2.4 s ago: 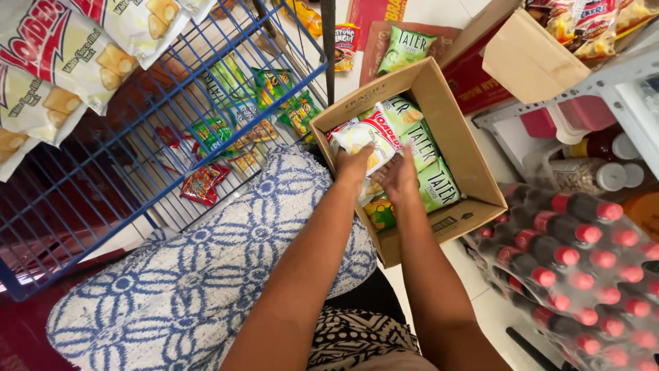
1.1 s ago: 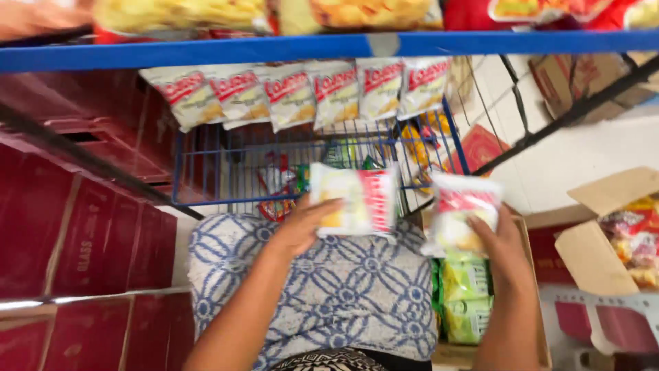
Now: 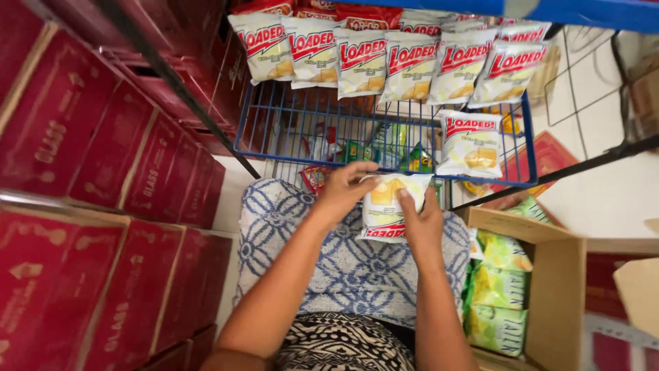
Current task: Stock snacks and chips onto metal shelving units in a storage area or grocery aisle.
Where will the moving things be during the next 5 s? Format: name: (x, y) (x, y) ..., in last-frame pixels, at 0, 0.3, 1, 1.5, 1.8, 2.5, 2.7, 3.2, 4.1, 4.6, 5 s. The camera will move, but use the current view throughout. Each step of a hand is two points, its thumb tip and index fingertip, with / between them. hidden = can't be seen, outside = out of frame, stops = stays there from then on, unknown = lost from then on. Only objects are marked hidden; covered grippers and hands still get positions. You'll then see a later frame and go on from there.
white Loaded! snack bag: (393, 206) (387, 209) (387, 212) (380, 183) (387, 199) (401, 192) (377, 190) (379, 213) (401, 202) (454, 192) (387, 209)
left hand: (378, 180)/(377, 167) (378, 186)/(380, 189) (378, 185)/(385, 184) (371, 181)/(366, 169) (374, 190)/(369, 180) (393, 205)/(375, 172) (367, 181)/(362, 167) (364, 184)/(369, 187) (407, 224)/(390, 196) (394, 218)/(394, 208) (399, 210)/(394, 195)
right hand: (402, 192)/(409, 189) (386, 196)/(402, 188) (417, 188)/(404, 194) (417, 202)/(419, 197) (412, 178)/(407, 175) (442, 191)/(420, 178) (411, 209)/(404, 200) (395, 184)/(396, 187) (444, 178)/(429, 182) (511, 176)/(494, 161) (437, 177)/(426, 180)

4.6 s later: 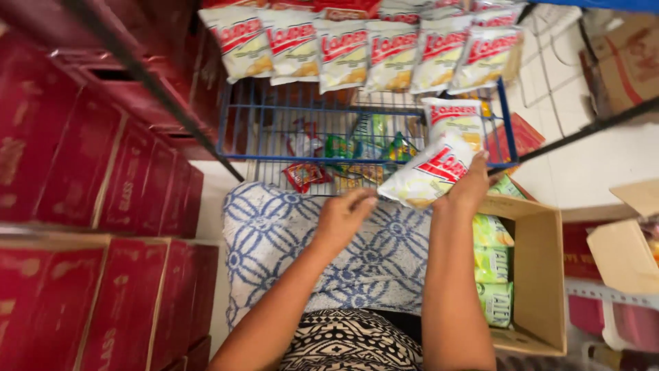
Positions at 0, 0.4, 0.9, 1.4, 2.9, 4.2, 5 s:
white Loaded! snack bag: (430, 171) (366, 195) (324, 180) (298, 149) (256, 68) (246, 59) (236, 54)
left hand: (375, 203)/(374, 193) (379, 194)/(373, 180) (325, 171)/(324, 164) (293, 159)/(286, 138) (241, 95)/(228, 79) (261, 77)/(254, 38) (247, 84)/(240, 41)
right hand: (483, 151)/(466, 138) (414, 158)/(403, 162) (359, 187)/(355, 180) (308, 171)/(307, 158) (273, 83)/(282, 71) (262, 104)/(264, 84) (396, 102)/(405, 87)

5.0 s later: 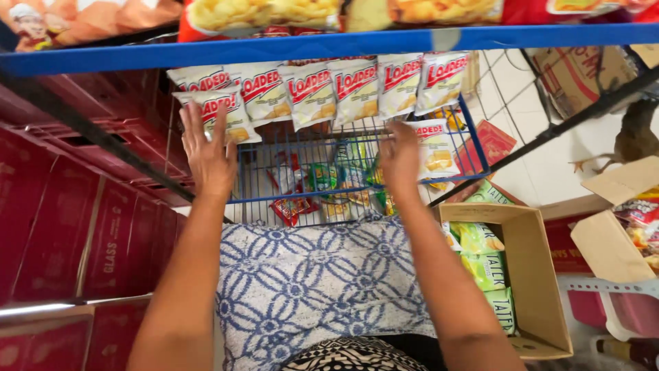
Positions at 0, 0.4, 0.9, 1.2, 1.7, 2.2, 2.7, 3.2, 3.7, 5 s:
white Loaded! snack bag: (432, 148) (411, 143) (392, 166) (356, 179) (349, 194) (346, 196) (341, 216) (345, 253) (354, 205) (380, 184)
left hand: (234, 143)/(224, 105) (324, 179)/(307, 151) (362, 174)/(366, 171) (354, 181)/(359, 174) (348, 199)/(342, 182) (343, 172)/(341, 170) (302, 172)/(322, 186) (349, 189)/(361, 180) (316, 163)/(331, 181) (336, 179)/(356, 177)
right hand: (384, 139)/(391, 124) (411, 142)/(455, 125) (413, 167)/(429, 138) (373, 196)/(379, 167) (364, 163)/(367, 138) (345, 208)/(357, 183) (382, 186)/(358, 178) (337, 182)/(332, 148) (365, 192)/(365, 179) (421, 178)/(415, 170)

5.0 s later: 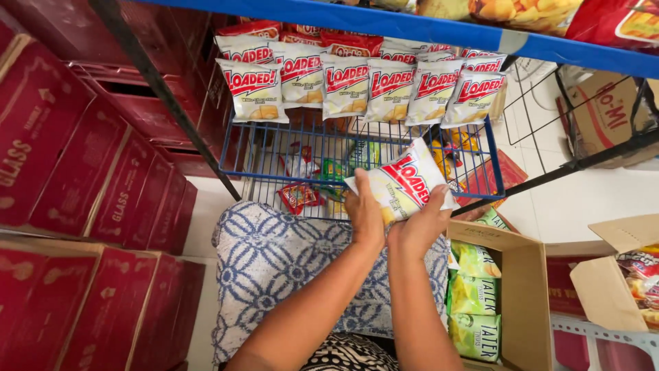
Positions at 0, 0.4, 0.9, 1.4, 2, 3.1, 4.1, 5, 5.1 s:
white Loaded! snack bag: (403, 187) (416, 193) (393, 186) (333, 132) (315, 99) (310, 108) (308, 101) stops
left hand: (361, 173)/(379, 176) (358, 184)/(369, 198) (370, 213)/(358, 177) (314, 151)/(307, 135) (294, 113)/(281, 101) (276, 116)/(230, 74) (299, 118)/(267, 78) (293, 114)/(267, 78) (293, 117)/(268, 80)
right hand: (445, 188)/(440, 180) (454, 189)/(467, 182) (429, 166)/(425, 171) (341, 157)/(344, 142) (323, 115)/(336, 100) (300, 126)/(329, 96) (306, 123)/(319, 99) (301, 124)/(304, 121) (301, 124)/(304, 121)

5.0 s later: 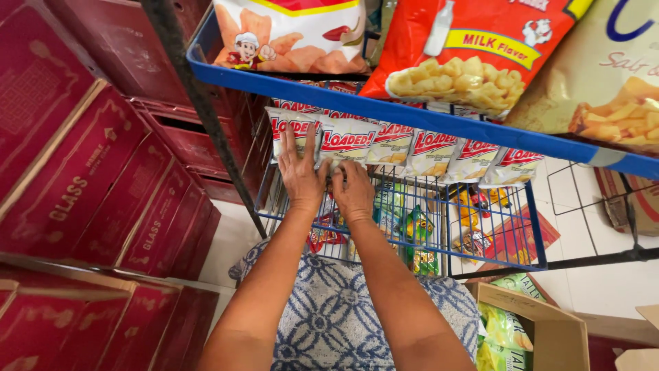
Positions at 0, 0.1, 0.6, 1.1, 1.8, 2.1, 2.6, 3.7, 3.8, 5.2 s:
white Loaded! snack bag: hidden hidden hidden hidden (482, 311) (482, 311) (482, 311) (556, 315) (539, 320) (425, 271)
left hand: (329, 160)/(310, 126) (329, 163)/(311, 127) (322, 164)/(306, 127) (322, 168)/(307, 129) (345, 162)/(337, 134) (350, 188)/(344, 169) (470, 290)/(474, 288) (495, 275)/(494, 265) (496, 261)/(496, 241) (427, 266)/(412, 247)
right hand: (337, 171)/(340, 167) (337, 171)/(340, 167) (333, 177)/(337, 164) (332, 177)/(336, 168) (335, 175)/(338, 166) (400, 209)/(396, 201) (508, 338)/(499, 332) (583, 331)/(579, 319) (574, 318)/(567, 311) (438, 252)/(442, 255)

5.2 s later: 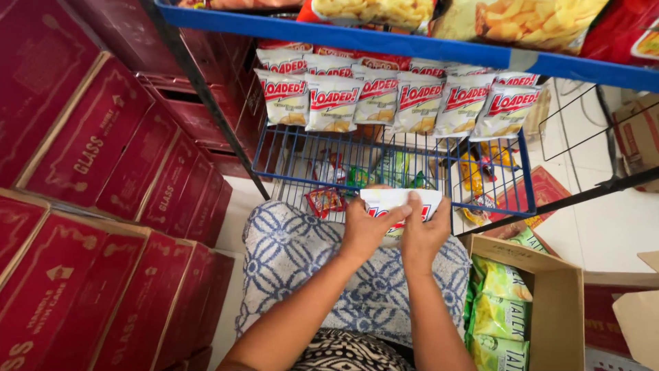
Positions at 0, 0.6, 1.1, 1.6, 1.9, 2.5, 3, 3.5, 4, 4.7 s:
white Loaded! snack bag: (401, 211) (397, 210) (398, 209) (364, 174) (358, 173) (397, 189) (400, 160) (381, 118) (376, 116) (376, 114)
left hand: (405, 209)/(392, 194) (386, 184)/(395, 186) (413, 208)/(384, 174) (361, 166)/(362, 162) (351, 163)/(351, 158) (393, 203)/(382, 181) (369, 184)/(369, 175) (356, 136)/(349, 129) (355, 136)/(344, 133) (363, 141)/(363, 116)
right hand: (415, 194)/(421, 199) (437, 179)/(421, 192) (415, 181)/(414, 185) (400, 199)/(395, 193) (397, 201)/(388, 196) (410, 180)/(414, 175) (428, 165)/(439, 153) (393, 136)/(397, 118) (383, 131)/(398, 115) (393, 128)/(390, 117)

